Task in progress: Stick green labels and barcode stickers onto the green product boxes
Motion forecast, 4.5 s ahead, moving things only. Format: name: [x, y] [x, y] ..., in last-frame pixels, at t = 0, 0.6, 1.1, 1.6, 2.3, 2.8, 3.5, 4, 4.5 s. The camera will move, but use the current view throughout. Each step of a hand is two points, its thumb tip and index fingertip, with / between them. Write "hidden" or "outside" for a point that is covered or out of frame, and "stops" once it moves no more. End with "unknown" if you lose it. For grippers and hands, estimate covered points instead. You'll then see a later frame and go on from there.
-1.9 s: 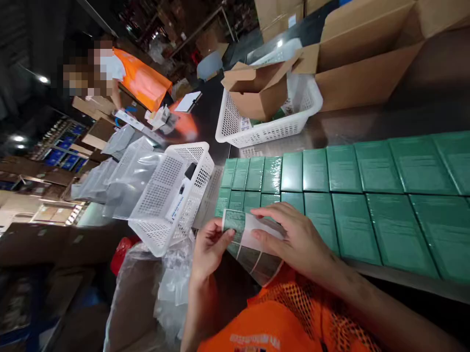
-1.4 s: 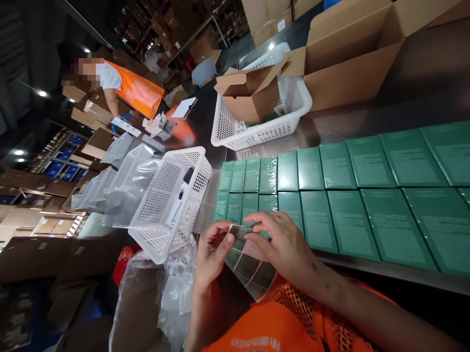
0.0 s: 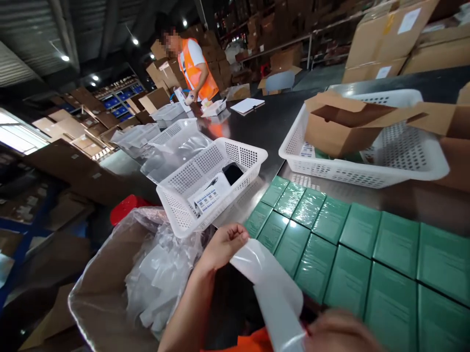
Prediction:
white backing sheet of green labels: [264, 272] [251, 295] [240, 298] [251, 298] [258, 296] [257, 296] [262, 274] [262, 250] [270, 249]
green label sticker: [259, 281] [272, 269] [282, 261] [290, 248] [294, 249] [293, 248] [300, 243] stops
left hand: [251, 233]/[246, 241] [269, 245]/[252, 258] [262, 260]/[269, 261] [279, 258]/[268, 271] [284, 256]/[269, 268] [282, 256]/[269, 268] [248, 223]/[244, 248] [220, 204]/[227, 215] [250, 244]/[243, 216]

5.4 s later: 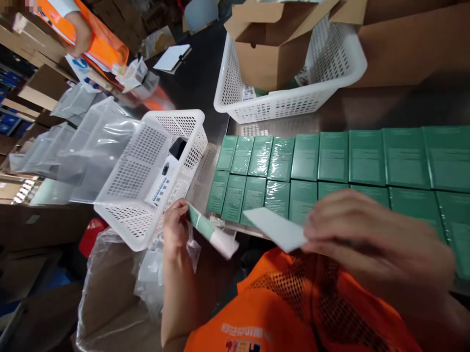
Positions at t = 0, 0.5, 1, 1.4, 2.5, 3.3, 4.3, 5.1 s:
white backing sheet of green labels: [213, 233] [242, 284] [248, 289] [250, 290] [250, 263] [263, 234] [281, 298] [283, 300]
green label sticker: [275, 229] [276, 212] stops
green label sticker: hidden hidden hidden hidden hidden [259, 265] [309, 210] [304, 217]
left hand: [189, 204]/[192, 211] [266, 226]/[260, 236] [271, 224]/[259, 241] [270, 224]/[257, 239] [232, 199]/[233, 207] [222, 186]/[226, 204] [300, 228]/[290, 236] [294, 230]/[285, 241]
right hand: [302, 239]/[303, 247] [282, 198]/[282, 199] [279, 195]/[282, 200] [279, 196]/[282, 200] [276, 217]/[278, 190] [283, 288]/[267, 303] [323, 197]/[322, 195] [313, 202]/[321, 181]

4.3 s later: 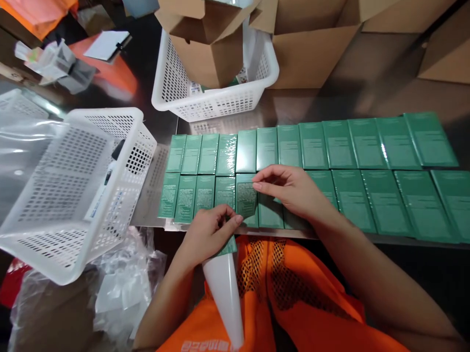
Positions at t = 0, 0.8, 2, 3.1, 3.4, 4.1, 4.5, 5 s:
white backing sheet of green labels: [224, 284] [227, 285] [225, 239] [159, 249] [163, 232] [171, 206] [172, 205] [172, 202]
green label sticker: hidden hidden [210, 219] [177, 154] [167, 154] [179, 156] stops
left hand: [241, 216]/[235, 224] [238, 219]/[232, 230] [193, 191]/[201, 212] [143, 181]/[154, 184] [158, 165]/[162, 177] [170, 162]/[168, 175] [170, 163]/[166, 175] [142, 153]/[149, 172]
right hand: [251, 186]/[253, 184] [252, 191]/[256, 171] [229, 247]/[230, 215] [168, 137]/[175, 137] [154, 139]/[164, 139] [177, 142]/[182, 145] [179, 144]/[183, 143] [170, 175]/[176, 157]

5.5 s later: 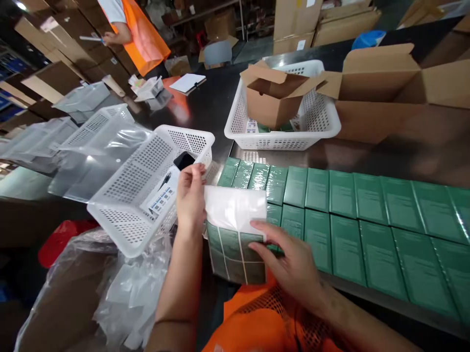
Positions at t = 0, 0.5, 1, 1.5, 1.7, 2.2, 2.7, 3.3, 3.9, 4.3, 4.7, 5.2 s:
white backing sheet of green labels: [235, 233] [244, 234] [244, 233] [212, 238] [207, 258] [220, 237] [224, 232] [224, 238] [239, 224] [239, 232] [239, 239] [240, 237]
green label sticker: [252, 245] [265, 239] [268, 232] [276, 252] [259, 183] [239, 179] [240, 180] [241, 180] stops
green label sticker: [231, 242] [244, 236] [243, 228] [205, 228] [214, 235] [224, 218] [228, 215] [227, 218] [237, 205] [261, 176] [257, 181] [256, 183]
green label sticker: [213, 237] [224, 234] [221, 224] [195, 215] hidden hidden hidden hidden hidden hidden hidden hidden
left hand: [196, 170]/[199, 170] [222, 222]/[214, 198] [222, 219]/[216, 208] [198, 198]/[196, 203] [219, 188]/[223, 203] [233, 185]/[227, 196] [234, 186]/[229, 195] [231, 187]/[227, 198] [212, 174]/[216, 184] unknown
right hand: [255, 241]/[249, 226] [269, 228]/[264, 225] [273, 222]/[273, 221] [299, 238]/[300, 239] [269, 172]/[271, 174] [242, 166]/[245, 168] [243, 169]/[246, 173] [245, 170]/[250, 160] [245, 210]/[246, 216] [270, 164]/[272, 166] [262, 169]/[263, 171] [261, 173]/[262, 176]

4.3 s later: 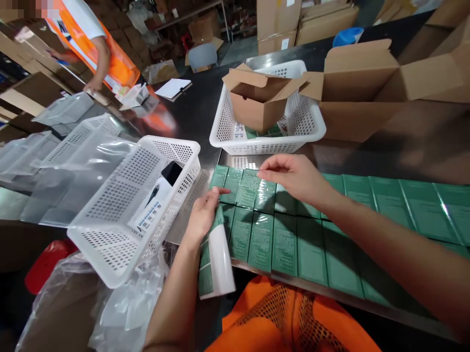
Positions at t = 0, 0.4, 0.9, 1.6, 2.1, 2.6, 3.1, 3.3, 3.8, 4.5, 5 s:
white backing sheet of green labels: [230, 249] [231, 254] [232, 252] [243, 249] [250, 227] [245, 255] [239, 291] [234, 280] [245, 262] [247, 255] [249, 256]
green label sticker: hidden hidden hidden [233, 207] [225, 255] [255, 237] [323, 197] [283, 192] [268, 195] stops
right hand: [255, 175]/[259, 176] [251, 177]/[252, 178] [251, 180]/[253, 183] [238, 214]/[240, 204] [239, 281]/[239, 284] unknown

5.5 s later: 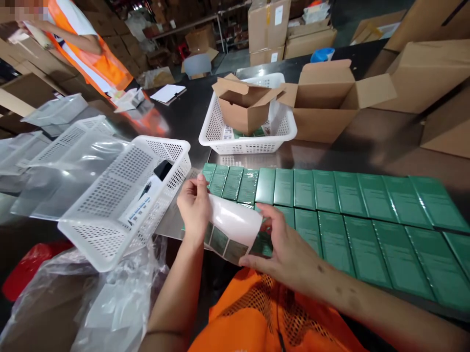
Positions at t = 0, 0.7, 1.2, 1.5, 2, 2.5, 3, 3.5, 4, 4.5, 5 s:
white backing sheet of green labels: [231, 229] [250, 233] [273, 265] [287, 307] [253, 278] [221, 245] [217, 244] [224, 237] [226, 234] [216, 239] [248, 265]
green label sticker: [235, 251] [269, 264] [314, 291] [344, 319] [289, 264] [290, 296] [271, 187] [266, 186] [267, 188] [266, 188] [280, 198]
left hand: [199, 176]/[205, 187] [221, 235]/[209, 201] [236, 265]/[238, 260] [245, 273]/[244, 274] [237, 230]/[231, 230] [206, 202]/[203, 198] [262, 196]/[256, 205] [259, 193]/[252, 201] [260, 194]/[254, 201] [251, 190]/[246, 199] [229, 188]/[234, 189]
right hand: [242, 257]/[254, 205] [272, 255]/[273, 221] [320, 276]/[304, 269] [331, 304]/[332, 298] [302, 258]/[297, 259] [333, 316]/[313, 317] [275, 176]/[276, 176] [269, 177]/[273, 168] [270, 178]/[273, 169] [267, 182]/[270, 173] [273, 234]/[270, 222]

